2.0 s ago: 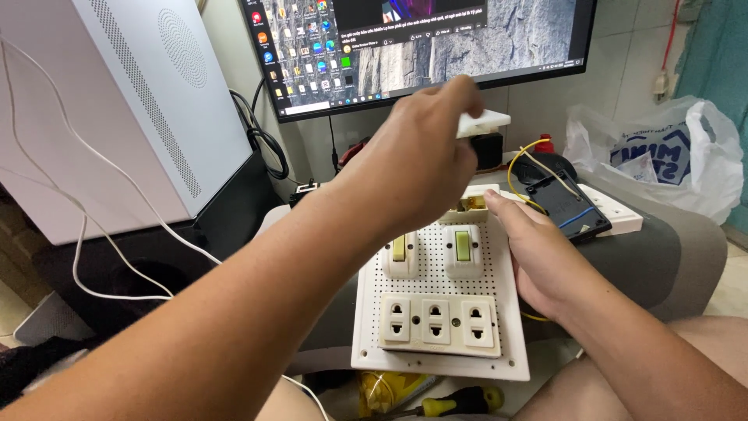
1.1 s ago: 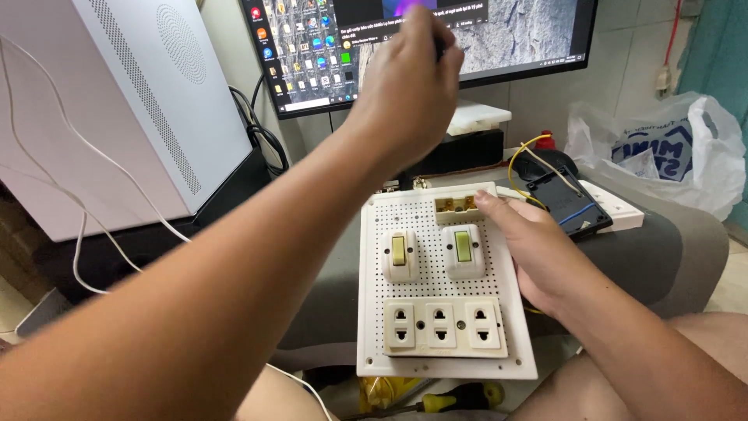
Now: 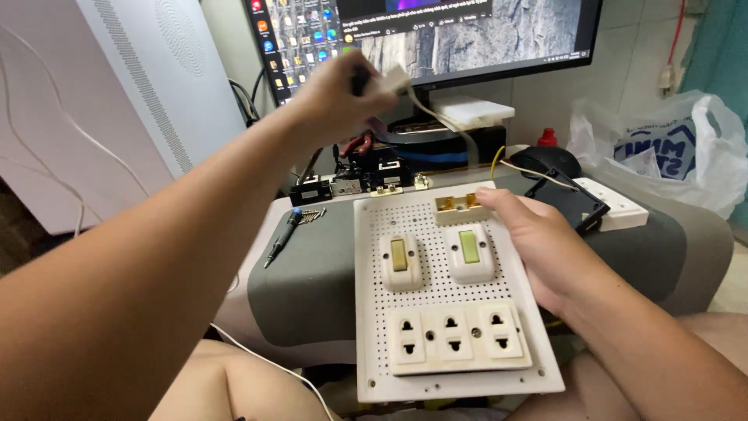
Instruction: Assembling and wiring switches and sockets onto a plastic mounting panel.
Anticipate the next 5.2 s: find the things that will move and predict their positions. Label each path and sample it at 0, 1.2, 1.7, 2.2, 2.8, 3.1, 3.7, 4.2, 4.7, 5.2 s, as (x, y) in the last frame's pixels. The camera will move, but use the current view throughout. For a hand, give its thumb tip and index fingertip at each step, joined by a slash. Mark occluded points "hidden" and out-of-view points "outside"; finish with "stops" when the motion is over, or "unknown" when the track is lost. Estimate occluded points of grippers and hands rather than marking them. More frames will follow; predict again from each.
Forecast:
white perforated panel with switches and sockets: (451, 290) (441, 271) (441, 271) (441, 271) (441, 271) (443, 274) (438, 281) (439, 282) (439, 287) (448, 294)
black-handled screwdriver: (348, 94) (290, 213) (328, 275) (330, 276) (326, 278) (302, 220) (290, 163) (262, 181) (286, 207) (299, 212)
cream fuse holder with blue and beige wires: (392, 82) (341, 135) (354, 207) (348, 205) (347, 205) (329, 192) (316, 146) (293, 146) (313, 185) (327, 186)
left hand: (391, 105)/(378, 84) (336, 148)/(348, 130) (358, 210)/(353, 221) (348, 206)/(347, 219) (348, 207)/(346, 222) (337, 195)/(327, 203) (318, 171)/(303, 137) (309, 168)/(276, 138) (321, 209)/(301, 178) (330, 205)/(316, 183)
right hand: (489, 196)/(469, 206) (399, 199)/(379, 184) (398, 129)/(402, 146) (402, 184)/(389, 176) (398, 211)/(387, 204) (403, 209)/(395, 202) (409, 210)/(400, 201) (410, 217)/(413, 221) (419, 241)/(416, 237) (417, 242)/(403, 236)

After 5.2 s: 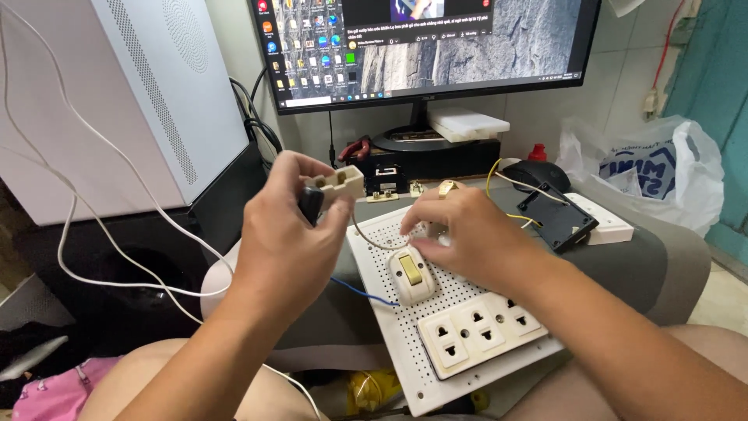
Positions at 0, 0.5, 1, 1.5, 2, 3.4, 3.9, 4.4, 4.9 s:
black-handled screwdriver: (310, 208) (298, 209) (330, 219) (338, 210) (364, 213) (329, 203) (341, 202) (345, 205) (349, 206)
cream fuse holder with blue and beige wires: (339, 185) (338, 187) (363, 203) (370, 199) (393, 227) (418, 201) stops
left hand: (342, 204)/(328, 181) (340, 201)/(325, 195) (369, 218)/(350, 210) (377, 213)/(358, 203) (398, 242)/(385, 224) (359, 211)/(352, 211) (361, 206)/(353, 202) stops
right hand: (421, 245)/(408, 239) (420, 240)/(414, 238) (423, 245)/(409, 235) (424, 248)/(412, 235) (417, 246)/(408, 197) (423, 228)/(416, 210) (424, 226)/(418, 212) stops

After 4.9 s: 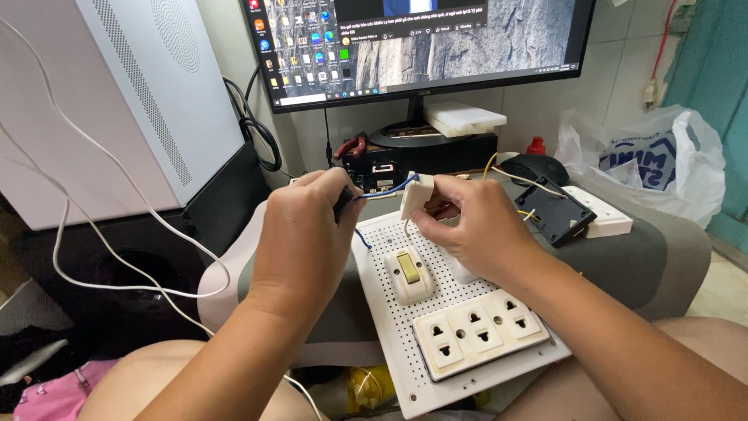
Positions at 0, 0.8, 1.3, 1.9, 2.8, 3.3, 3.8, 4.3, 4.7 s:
white perforated panel with switches and sockets: (446, 295) (446, 295) (447, 292) (431, 277) (440, 270) (433, 274) (428, 278) stops
black-handled screwdriver: (342, 203) (336, 235) (346, 256) (290, 253) (346, 218) (348, 223) (342, 247) (350, 210) (341, 217)
cream fuse holder with blue and beige wires: (417, 196) (408, 199) (407, 195) (408, 178) (421, 180) (411, 185) (395, 208) (397, 212) (395, 217)
left hand: (354, 208)/(349, 202) (367, 242)/(358, 244) (371, 262)/(347, 253) (353, 194)/(345, 219) (373, 214)/(373, 212) (359, 217)/(372, 190) (358, 205)/(369, 183) (363, 209)/(384, 194) (375, 219)/(378, 210)
right hand: (420, 222)/(418, 210) (406, 213)/(410, 211) (407, 209)/(411, 199) (408, 194)/(413, 186) (424, 200)/(427, 183) (427, 195)/(425, 183) (413, 214)/(415, 211) (409, 225)/(405, 212) (405, 226)/(402, 217)

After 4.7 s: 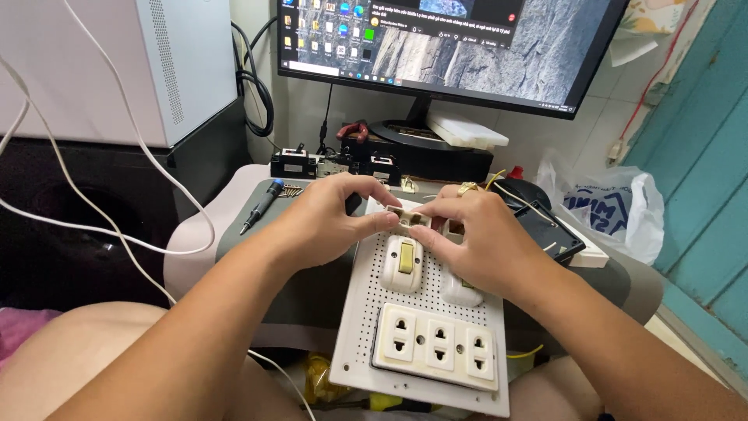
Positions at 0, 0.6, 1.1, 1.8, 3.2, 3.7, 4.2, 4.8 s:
black-handled screwdriver: (352, 206) (354, 205) (293, 160) hidden (353, 186) (367, 190) (365, 189) (358, 197)
small metal screw: hidden hidden hidden hidden (396, 191) (415, 215) stops
left hand: (390, 217)/(392, 207) (392, 221)/(392, 210) (302, 168)/(305, 166) (302, 184)/(300, 182) (382, 194)/(391, 187) (398, 218)/(400, 196) (398, 218)/(402, 190) (393, 229)/(390, 211)
right hand: (418, 230)/(413, 220) (415, 227)/(412, 215) (411, 230)/(409, 218) (411, 225)/(409, 217) (412, 231)/(410, 220) (409, 225)/(408, 202) (417, 221)/(412, 215) (424, 215)/(418, 213)

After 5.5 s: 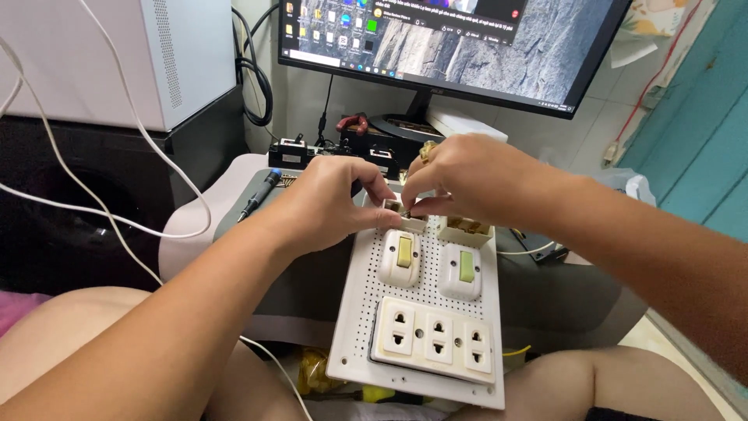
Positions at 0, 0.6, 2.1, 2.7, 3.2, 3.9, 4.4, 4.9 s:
black-handled screwdriver: (355, 188) (355, 186) (354, 188) (354, 188) (354, 189) (356, 189) (357, 189) (321, 177)
left hand: (392, 222)/(388, 205) (392, 219)/(385, 203) (392, 221)/(387, 206) (392, 220)/(388, 205) (394, 222)/(387, 206) (394, 222)/(387, 207) (393, 220)/(386, 207) (359, 117)/(363, 119)
right hand: (418, 211)/(403, 206) (404, 213)/(396, 210) (422, 217)/(408, 219) (418, 224)/(403, 219) (414, 222)/(411, 219) (418, 224)/(409, 218) (425, 228)/(411, 216) (415, 237)/(417, 217)

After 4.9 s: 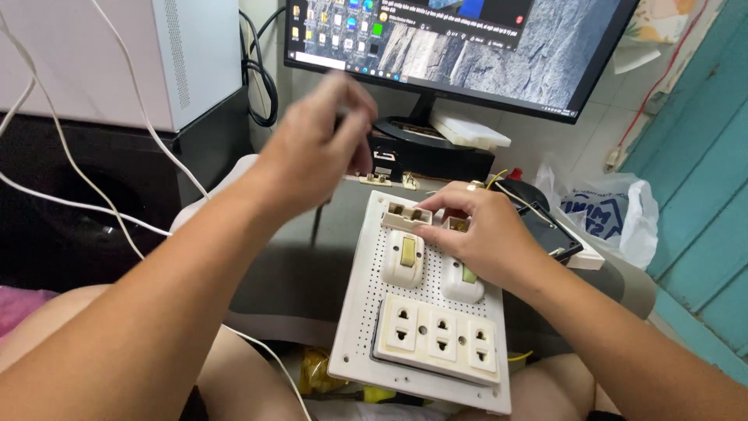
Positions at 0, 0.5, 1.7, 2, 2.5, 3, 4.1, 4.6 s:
black-handled screwdriver: (326, 175) (408, 154) (409, 155) (384, 151) (369, 78) hidden hidden hidden
left hand: (364, 116)/(368, 118) (411, 78)/(413, 89) (430, 75)/(423, 83) (398, 69)/(396, 78) (405, 53)/(398, 70) (395, 211)/(406, 203) (385, 208)/(382, 211) (387, 220)/(379, 227)

